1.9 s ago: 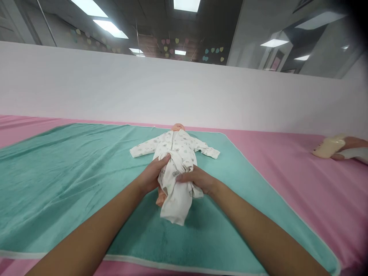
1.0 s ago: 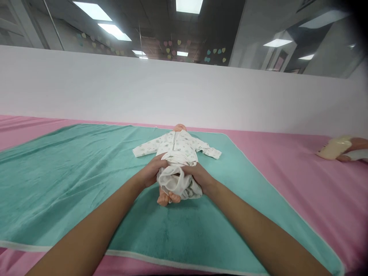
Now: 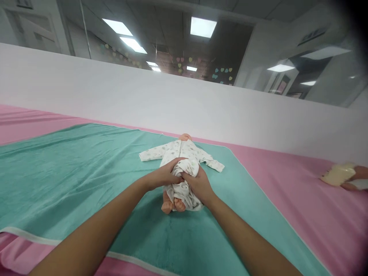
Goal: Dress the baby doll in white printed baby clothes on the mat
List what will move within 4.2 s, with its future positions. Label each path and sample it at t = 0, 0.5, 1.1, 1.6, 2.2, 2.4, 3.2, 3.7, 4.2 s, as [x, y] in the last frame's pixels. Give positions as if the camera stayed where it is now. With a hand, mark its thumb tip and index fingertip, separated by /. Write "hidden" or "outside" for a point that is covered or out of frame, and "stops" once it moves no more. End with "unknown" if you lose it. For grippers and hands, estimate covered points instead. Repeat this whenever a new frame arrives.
white printed baby pants: [185, 186] [179, 188] [164, 209] [173, 199] [171, 190] [168, 190] [178, 194] stops
baby doll: [181, 163] [181, 162] [189, 168] [194, 167] [189, 166] [187, 164] [179, 163] [182, 164] [182, 164]
left hand: [182, 181]/[188, 159] [172, 169]/[175, 167] [167, 213]/[167, 198] unknown
right hand: [183, 171]/[183, 162] [178, 175]/[177, 170] [172, 208]/[174, 196] [179, 198]/[171, 187] [175, 182]/[180, 181] [175, 179]/[177, 176] [190, 171]/[195, 158] [194, 167]/[194, 161] [226, 169]/[226, 172]

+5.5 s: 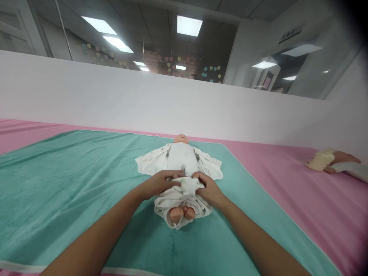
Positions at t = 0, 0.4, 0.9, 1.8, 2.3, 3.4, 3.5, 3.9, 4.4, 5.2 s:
white printed baby pants: [184, 196] [183, 195] [182, 194] [181, 191] [180, 185] [179, 178] [180, 177] [180, 181] stops
left hand: [182, 183]/[176, 186] [167, 172]/[171, 168] [166, 174]/[172, 167] [167, 174]/[166, 171] [170, 170]/[173, 165] [172, 147]/[174, 149] [172, 147]/[173, 150] [169, 156]/[168, 157] [178, 159]/[179, 159] [170, 155]/[171, 153]
right hand: [193, 189]/[195, 184] [198, 185]/[197, 190] [199, 193]/[193, 194] [197, 179]/[197, 164] [196, 161]/[191, 157] [194, 153]/[192, 155] [195, 152]/[193, 153] [193, 155]/[196, 158] [192, 160]/[189, 159] [197, 157]/[196, 157]

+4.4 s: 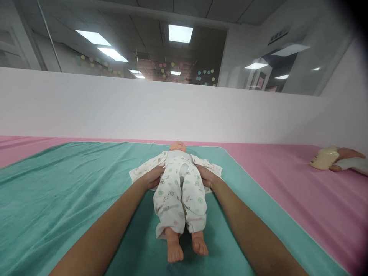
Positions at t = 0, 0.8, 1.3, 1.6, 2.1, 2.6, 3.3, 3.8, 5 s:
left hand: [174, 170]/[175, 169] [166, 166]/[167, 163] [175, 162]/[173, 161] [174, 160]/[174, 163] [174, 154]/[176, 154] [179, 151]/[176, 153] [172, 151]/[173, 149] [165, 164]/[165, 167] [176, 167]/[179, 167]
right hand: [190, 169]/[186, 168] [195, 166]/[194, 165] [189, 158]/[189, 159] [184, 161]/[187, 161] [187, 155]/[190, 158] [189, 153]/[194, 159] [189, 156]/[191, 158] [193, 162]/[196, 166] [198, 170]/[198, 169]

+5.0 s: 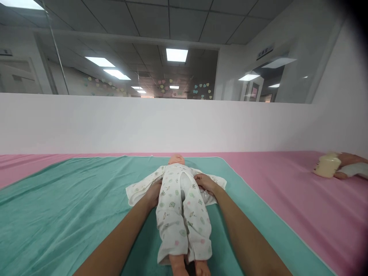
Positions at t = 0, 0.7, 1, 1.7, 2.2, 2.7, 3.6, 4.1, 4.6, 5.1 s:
left hand: [172, 182]/[175, 182] [170, 183]/[174, 183] [170, 184]/[174, 179] [161, 207]/[164, 199] [175, 254]/[177, 254] [177, 270]/[183, 270] outside [187, 270]/[190, 255] [179, 265]/[183, 268] outside
right hand: [195, 183]/[195, 183] [192, 177]/[197, 179] [191, 176]/[195, 178] [199, 195]/[197, 193] [177, 267]/[187, 250] [187, 253]/[188, 255] [202, 267]/[206, 254] [202, 247]/[200, 249] [193, 267]/[198, 268] [202, 254]/[202, 244]

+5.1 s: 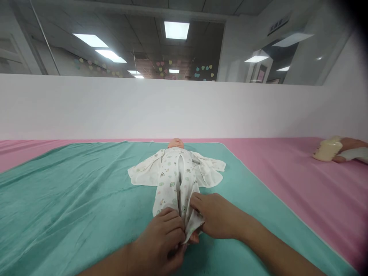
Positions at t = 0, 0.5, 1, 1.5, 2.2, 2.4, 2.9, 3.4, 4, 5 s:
white printed baby pants: [177, 184] [177, 189] [179, 194] [179, 189] [178, 186] [177, 183] [178, 187] [179, 186] [178, 182] [176, 174]
left hand: [183, 242]/[185, 250] [181, 246]/[179, 257] [172, 206]/[179, 191] [169, 210]/[180, 196] [158, 171]/[160, 167] [166, 155]/[167, 153] [167, 152]/[170, 153] [167, 149]/[168, 154] [161, 156]/[167, 153] [161, 153]/[163, 155]
right hand: [200, 222]/[200, 214] [201, 233]/[198, 233] [178, 158]/[176, 153] [173, 151]/[174, 154] [183, 151]/[184, 154] [184, 151]/[186, 154] [186, 150]/[188, 156] [186, 147]/[186, 153] [186, 147]/[189, 154] [181, 148]/[181, 150]

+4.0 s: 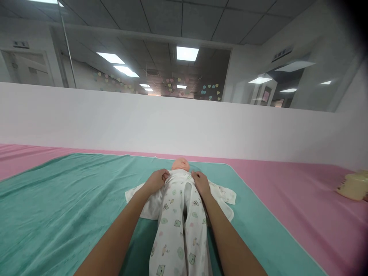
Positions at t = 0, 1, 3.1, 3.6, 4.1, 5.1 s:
white printed baby pants: [181, 216] [180, 206] [178, 208] [178, 218] [175, 228] [178, 234]
left hand: [165, 180]/[171, 177] [165, 177]/[167, 179] [169, 191]/[175, 188] unknown
right hand: [193, 171]/[195, 179] [187, 172]/[187, 174] [198, 190]/[195, 191] [191, 188]/[187, 180] [187, 228]/[183, 214] [186, 261]/[179, 244]

